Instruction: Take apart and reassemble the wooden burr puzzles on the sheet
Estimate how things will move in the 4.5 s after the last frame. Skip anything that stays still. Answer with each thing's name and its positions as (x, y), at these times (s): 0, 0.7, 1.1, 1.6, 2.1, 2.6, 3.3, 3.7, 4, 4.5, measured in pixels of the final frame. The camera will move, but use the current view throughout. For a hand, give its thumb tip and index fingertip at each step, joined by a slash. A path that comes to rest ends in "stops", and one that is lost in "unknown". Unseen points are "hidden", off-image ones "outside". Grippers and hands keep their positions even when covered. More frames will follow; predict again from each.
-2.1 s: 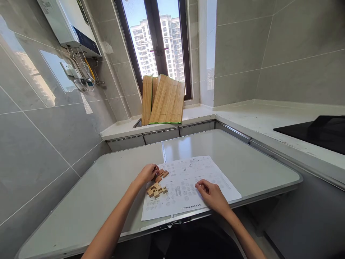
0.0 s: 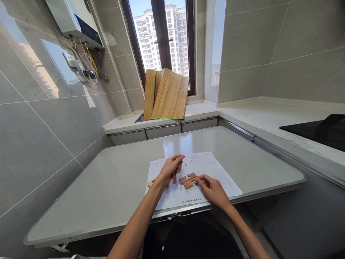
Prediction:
dark wooden slotted puzzle piece: (175, 177) (171, 174) (167, 177) (171, 177) (172, 178) (174, 181) (176, 180) (177, 180) (177, 180) (184, 186)
dark wooden notched puzzle piece: (190, 183) (189, 183) (192, 183) (190, 182) (181, 185) (182, 185) (184, 186) (184, 186) (185, 187) (180, 187)
left hand: (185, 156)/(185, 159) (177, 176)/(181, 177) (171, 179)/(174, 181) (171, 178)/(175, 185) (171, 181)/(177, 179) (176, 185)/(176, 173) (175, 183)/(179, 175) (176, 184)/(182, 179) (176, 185)/(182, 179) (184, 188)/(187, 203)
right hand: (196, 178)/(196, 184) (189, 180)/(190, 184) (197, 184)/(196, 179) (193, 184)/(195, 187) (184, 188)/(183, 191) stops

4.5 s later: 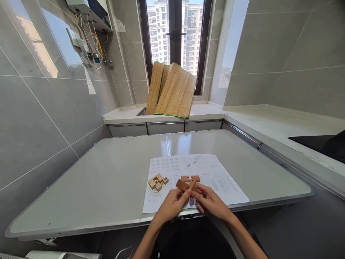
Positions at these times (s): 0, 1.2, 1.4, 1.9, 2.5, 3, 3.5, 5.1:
dark wooden slotted puzzle piece: (192, 187) (191, 192) (190, 193) (188, 199) (185, 198) (185, 201) (186, 208) hidden
dark wooden notched puzzle piece: (184, 187) (188, 190) (186, 191) (185, 197) (180, 196) (179, 199) (182, 207) (182, 201)
left hand: (192, 190)/(194, 206) (184, 182)/(194, 191) (176, 179)/(191, 189) (189, 198)/(189, 197) (188, 195)/(189, 198) (186, 192)/(188, 200) (188, 202)/(185, 206) unknown
right hand: (191, 192)/(187, 194) (192, 192)/(190, 199) (192, 194)/(188, 200) (191, 199)/(190, 206) (188, 196)/(190, 206) (189, 198)/(193, 209) (192, 205)/(197, 217) (193, 199)/(198, 212)

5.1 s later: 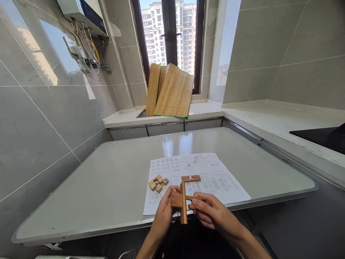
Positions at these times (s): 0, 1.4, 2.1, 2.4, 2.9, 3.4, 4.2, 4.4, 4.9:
dark wooden slotted puzzle piece: hidden (171, 193) (176, 192) (179, 193) (177, 199) (177, 201) (181, 206) (181, 207) (185, 207)
dark wooden notched puzzle piece: (181, 201) (173, 198) (182, 204) (186, 205) (184, 207) (185, 211) (185, 212) stops
dark wooden notched puzzle piece: (191, 178) (189, 182) (188, 189) (189, 191) (185, 195) (186, 193) (188, 201) (187, 202) (185, 204)
right hand: (192, 200)/(197, 212) (192, 184)/(194, 183) (190, 186)/(186, 186) (191, 188)/(186, 189) (190, 197)/(185, 193) (191, 193)/(187, 190) (196, 201)/(192, 198) (197, 201)/(192, 198) (190, 205)/(191, 200)

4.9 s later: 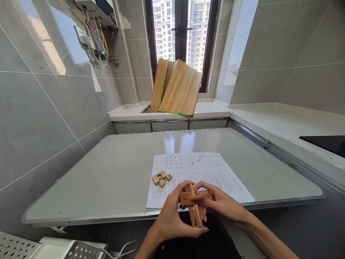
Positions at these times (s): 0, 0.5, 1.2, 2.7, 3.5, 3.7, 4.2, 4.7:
dark wooden slotted puzzle piece: (193, 201) (192, 197) (223, 157) (221, 155) stops
dark wooden notched puzzle piece: (194, 209) (193, 200) (223, 157) (221, 155) stops
dark wooden notched puzzle piece: (192, 199) (192, 194) (223, 157) (221, 155) stops
light wooden notched puzzle piece: (159, 177) (159, 177) (160, 176) (164, 183) (170, 183) (170, 185) (174, 187) (176, 191)
light wooden notched puzzle piece: (165, 181) (165, 181) (165, 181) (179, 182) (179, 176) (176, 178) (174, 185) (174, 186)
light wooden notched puzzle piece: (162, 179) (162, 179) (162, 179) (170, 183) (173, 189) (173, 189) hidden hidden
left hand: (207, 235)/(195, 185) (203, 227)/(191, 179) (165, 183)/(159, 169) (170, 192)/(165, 174) (176, 193)/(170, 175) (176, 192)/(170, 175) (179, 198)/(174, 178) (180, 201)/(176, 180)
right hand: (196, 200)/(196, 195) (201, 199)/(198, 197) (225, 155)/(227, 154) (178, 193)/(178, 176) (184, 178)/(180, 179) (182, 181)/(179, 181) (178, 186)/(179, 186) (179, 185)/(178, 185)

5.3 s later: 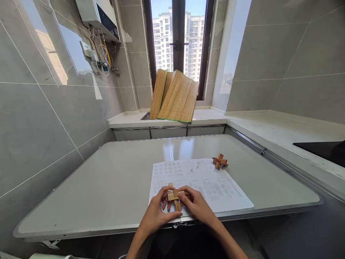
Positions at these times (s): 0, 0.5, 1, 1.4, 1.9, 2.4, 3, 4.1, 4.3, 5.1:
light wooden notched puzzle piece: (176, 200) (176, 200) (176, 199) (169, 191) (161, 187) (167, 192) (172, 199) (173, 202) (173, 203) (175, 204)
light wooden notched puzzle piece: (174, 196) (174, 196) (173, 195) (167, 187) (159, 183) (165, 187) (169, 194) (170, 197) (171, 197) (173, 198)
light wooden notched puzzle piece: hidden hidden hidden hidden (172, 191) (176, 191) (178, 196) (180, 197) (179, 198) (179, 202)
left hand: (181, 214)/(176, 190) (181, 213)/(176, 190) (181, 211)/(176, 190) (174, 199)/(166, 184) (167, 191)/(156, 180) (173, 198)/(164, 183) (178, 209)/(170, 188) (179, 213)/(172, 191) (179, 212)/(172, 191) (181, 216)/(176, 193)
right hand: (179, 193)/(177, 195) (179, 194)/(176, 194) (179, 193)/(177, 194) (181, 190)/(178, 189) (171, 200)/(172, 193) (179, 194)/(174, 190) (181, 198)/(176, 194) (182, 200)/(179, 197) (184, 201)/(179, 196) (183, 203)/(179, 200)

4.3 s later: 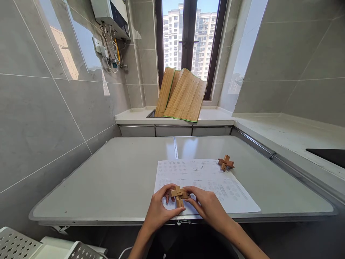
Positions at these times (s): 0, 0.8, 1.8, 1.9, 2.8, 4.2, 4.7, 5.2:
light wooden notched puzzle piece: (179, 199) (181, 200) (181, 203) (181, 203) (231, 172) stops
light wooden notched puzzle piece: (176, 193) (178, 194) (179, 201) (179, 201) (231, 172) stops
light wooden notched puzzle piece: (185, 194) (185, 198) (182, 202) (182, 202) (231, 172) stops
left hand: (184, 208)/(177, 188) (186, 212)/(181, 190) (184, 218)/(183, 190) (184, 216)/(183, 188) (182, 200)/(181, 191) (180, 195)/(181, 191) stops
right hand: (188, 198)/(184, 193) (188, 200)/(184, 197) (187, 199)/(194, 214) (187, 198)/(194, 214) (234, 174)/(236, 185) (215, 186)/(221, 200) stops

